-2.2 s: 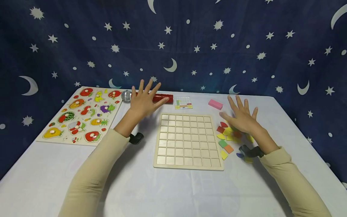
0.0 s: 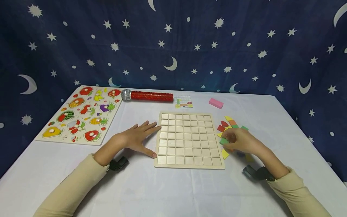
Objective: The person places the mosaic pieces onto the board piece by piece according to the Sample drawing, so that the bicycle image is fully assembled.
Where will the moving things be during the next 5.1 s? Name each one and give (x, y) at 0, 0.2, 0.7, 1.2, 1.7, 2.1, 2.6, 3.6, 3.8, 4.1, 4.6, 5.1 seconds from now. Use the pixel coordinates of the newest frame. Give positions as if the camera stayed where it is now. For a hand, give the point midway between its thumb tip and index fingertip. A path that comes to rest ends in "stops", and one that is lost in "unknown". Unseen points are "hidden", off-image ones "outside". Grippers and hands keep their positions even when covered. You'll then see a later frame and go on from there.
green square mosaic piece: (224, 142) (224, 140) (220, 137) (206, 133) (190, 131) (180, 128) (172, 129) stops
right hand: (224, 143) (224, 141) (220, 137) (206, 134) (190, 132) (179, 129) (173, 131) (175, 132) (179, 132) (189, 130) (211, 124) (224, 122)

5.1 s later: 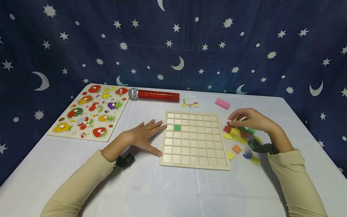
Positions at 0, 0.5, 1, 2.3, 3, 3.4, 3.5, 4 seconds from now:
green square mosaic piece: (242, 129) (242, 129) (241, 129) (239, 128) (235, 127) (229, 128) (227, 129) (214, 130)
right hand: (231, 123) (241, 127) (241, 129) (239, 129) (235, 128) (228, 129) (227, 130) (214, 132)

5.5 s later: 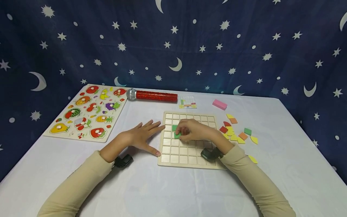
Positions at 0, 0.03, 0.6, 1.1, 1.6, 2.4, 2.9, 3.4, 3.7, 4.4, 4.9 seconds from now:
green square mosaic piece: (248, 131) (248, 131) (248, 131) (248, 131) (248, 131) (248, 131) (248, 131) (248, 131) (247, 130) (244, 128) (242, 127)
right hand: (179, 138) (179, 138) (177, 138) (179, 139) (189, 140) (220, 127) (233, 125) (244, 127) (245, 131) (244, 129) (242, 128)

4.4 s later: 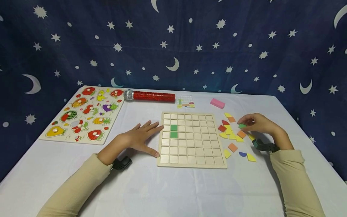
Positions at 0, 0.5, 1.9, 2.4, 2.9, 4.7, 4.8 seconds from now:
green square mosaic piece: (242, 127) (240, 126) (223, 130) (211, 135) (196, 138) (175, 142) (174, 142)
right hand: (242, 128) (240, 127) (223, 132) (210, 138) (196, 141) (174, 147) (175, 146)

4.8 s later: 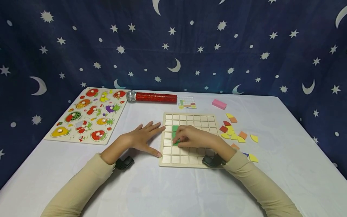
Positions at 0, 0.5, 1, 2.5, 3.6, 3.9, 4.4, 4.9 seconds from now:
yellow quarter-circle mosaic piece: (230, 115) (230, 115) (230, 115) (230, 115) (230, 115) (229, 115) (228, 116) (222, 118)
right hand: (176, 146) (177, 146) (189, 145) (227, 128) (227, 117) (228, 117) (228, 117) (223, 119)

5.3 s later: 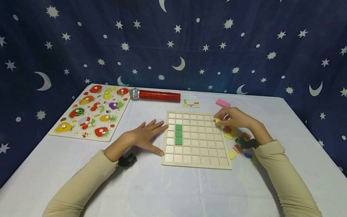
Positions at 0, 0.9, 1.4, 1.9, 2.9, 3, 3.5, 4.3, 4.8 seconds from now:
yellow quarter-circle mosaic piece: (218, 121) (195, 128) (186, 128) stops
right hand: (218, 122) (194, 131) (186, 130) (187, 130) (211, 129) (214, 130) (226, 134) (229, 135) (230, 136)

